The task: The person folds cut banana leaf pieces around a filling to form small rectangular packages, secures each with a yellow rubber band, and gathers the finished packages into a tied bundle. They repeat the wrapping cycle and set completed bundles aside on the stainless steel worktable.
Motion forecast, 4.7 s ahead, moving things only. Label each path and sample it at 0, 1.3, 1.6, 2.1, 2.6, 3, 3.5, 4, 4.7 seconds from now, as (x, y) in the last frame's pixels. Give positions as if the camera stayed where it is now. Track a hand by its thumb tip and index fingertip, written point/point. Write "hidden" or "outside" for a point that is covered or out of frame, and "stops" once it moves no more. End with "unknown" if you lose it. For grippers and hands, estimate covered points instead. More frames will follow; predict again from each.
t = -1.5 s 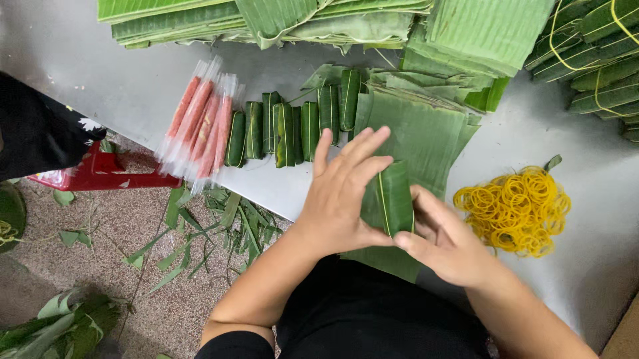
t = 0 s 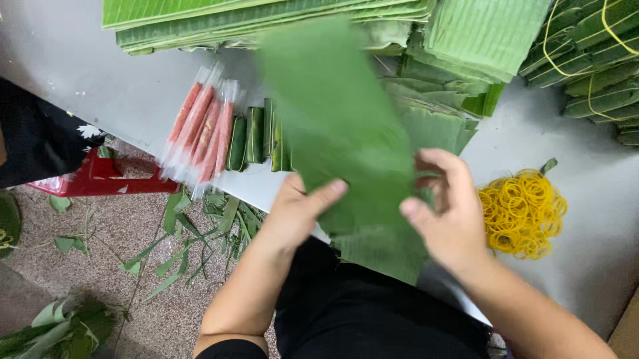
inner banana leaf piece: (339, 130) (478, 164) (382, 233) (406, 233) (399, 193) (399, 195) (396, 200) (396, 200) (397, 190)
pink filling stick in plastic: hidden hidden hidden hidden hidden (230, 124) (365, 212) (391, 212) (386, 197)
left hand: (339, 180)/(346, 164) (393, 202)/(408, 200) (383, 203)/(399, 188) (395, 264)/(388, 237) (365, 255)/(356, 236) (239, 126)/(226, 122) (352, 212)/(356, 190) (366, 207)/(356, 209) (387, 215)/(387, 189)
right hand: (407, 200)/(424, 157) (456, 183)/(441, 169) (391, 250)/(393, 211) (420, 230)/(412, 213) (396, 225)/(379, 204) (394, 230)/(380, 205) (397, 234)/(392, 208) (414, 217)/(430, 222) (407, 219)/(410, 200)

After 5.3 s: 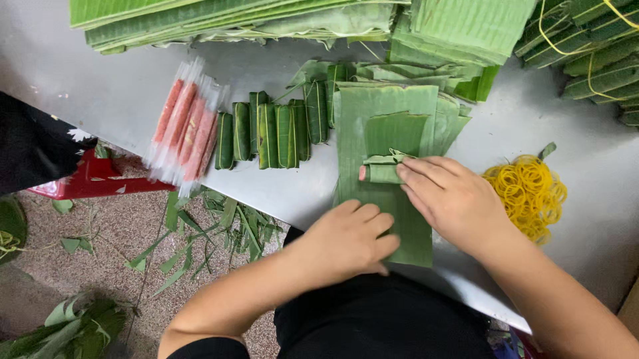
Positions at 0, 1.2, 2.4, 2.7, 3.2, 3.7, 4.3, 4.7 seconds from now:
outer banana leaf wrapper: (385, 175) (387, 171) (391, 136) (385, 184) (401, 206) (389, 210) (400, 232) (405, 244)
left hand: (380, 259)/(384, 238) (383, 191)/(381, 176) (380, 155)/(378, 111) (386, 198)/(395, 167) (390, 240)/(392, 160) (399, 248)/(387, 173) (386, 230)/(412, 232) (387, 272)/(417, 208)
right hand: (408, 193)/(401, 173) (401, 199)/(400, 180) (403, 156)/(403, 120) (406, 189)/(394, 145) (389, 247)/(396, 185) (401, 246)/(390, 198) (392, 243)/(394, 218) (421, 214)/(408, 200)

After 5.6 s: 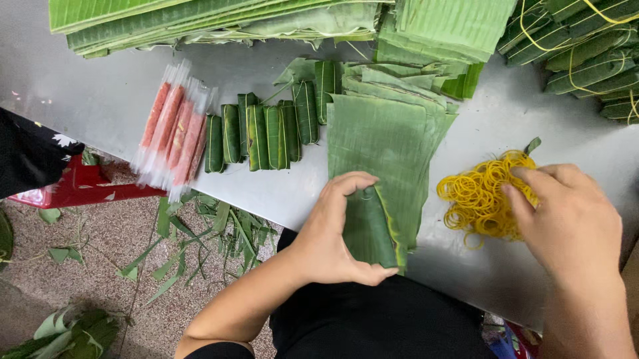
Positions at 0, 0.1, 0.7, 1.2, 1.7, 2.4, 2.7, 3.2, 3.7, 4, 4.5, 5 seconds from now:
outer banana leaf wrapper: (377, 225) (379, 229) (379, 240) (356, 197) (340, 209) (373, 224) (334, 253) hidden hidden hidden hidden hidden
yellow rubber band: hidden hidden hidden (368, 218) (372, 212) (389, 235) (340, 255) hidden hidden hidden hidden hidden
bunch of banana leaf packages: (268, 128) (268, 128) (268, 128) (268, 128) (268, 128) (268, 128) (268, 128) (268, 129) (277, 125) (287, 136) (352, 149) (354, 106)
left hand: (388, 271)/(368, 180) (388, 273)/(370, 181) (356, 290)/(392, 194) (365, 243)/(343, 152) (370, 240)/(304, 169) (381, 261)/(368, 174) (325, 295)/(342, 201) (261, 144)/(198, 104) (265, 125)/(254, 99) (302, 171)/(238, 107) (367, 195)/(329, 105) (357, 87)/(336, 49)
right hand: (511, 187)/(519, 176) (512, 190)/(518, 181) (408, 218)/(403, 210) (380, 253)/(384, 249) (488, 211)/(418, 218) (389, 236)/(366, 196) (363, 206)/(356, 221) (282, 139)/(314, 86) (278, 146)/(305, 76) (301, 193)/(318, 77) (358, 210)/(372, 91) (360, 108)/(363, 45)

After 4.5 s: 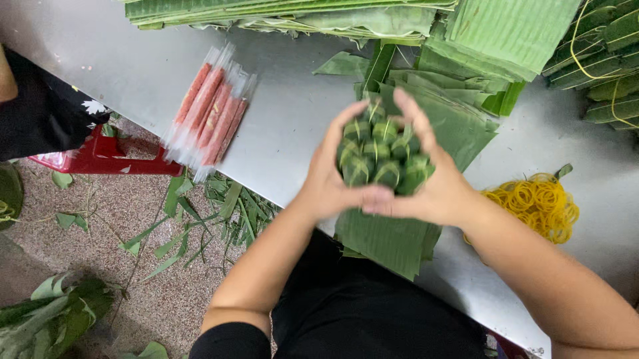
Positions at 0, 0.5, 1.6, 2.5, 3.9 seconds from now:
bunch of banana leaf packages: (382, 152) (387, 109) (408, 207) (342, 261) (286, 233)
left hand: (387, 199)/(360, 106) (392, 91)/(372, 52) (404, 264)/(396, 177) (353, 278)/(334, 199) (318, 254)/(248, 219)
right hand: (374, 213)/(406, 97) (393, 112)/(400, 51) (411, 260)/(452, 138) (364, 280)/(337, 192) (523, 211)/(528, 204)

